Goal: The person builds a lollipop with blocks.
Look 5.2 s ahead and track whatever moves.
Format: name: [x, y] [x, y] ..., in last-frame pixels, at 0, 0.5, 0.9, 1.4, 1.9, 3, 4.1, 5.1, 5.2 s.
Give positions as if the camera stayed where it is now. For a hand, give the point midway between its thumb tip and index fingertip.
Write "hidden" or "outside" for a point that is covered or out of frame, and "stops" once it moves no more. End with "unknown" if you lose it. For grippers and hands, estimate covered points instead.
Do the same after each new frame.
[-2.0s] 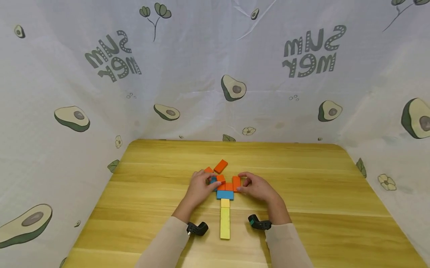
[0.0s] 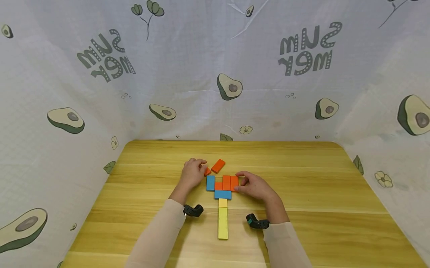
small orange square block: [207, 171] [207, 171] [204, 170] [205, 170] [204, 170] [219, 177] stops
left hand: [215, 165] [209, 170] [208, 170] [210, 172] [209, 171] [224, 177] [225, 173] [222, 169] [223, 169]

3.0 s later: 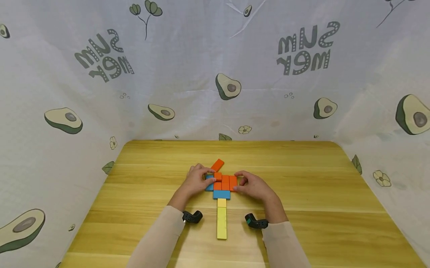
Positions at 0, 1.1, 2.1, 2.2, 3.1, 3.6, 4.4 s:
left hand: [223, 177] [224, 173] [221, 169] [222, 169] [223, 170] [223, 170] [215, 181]

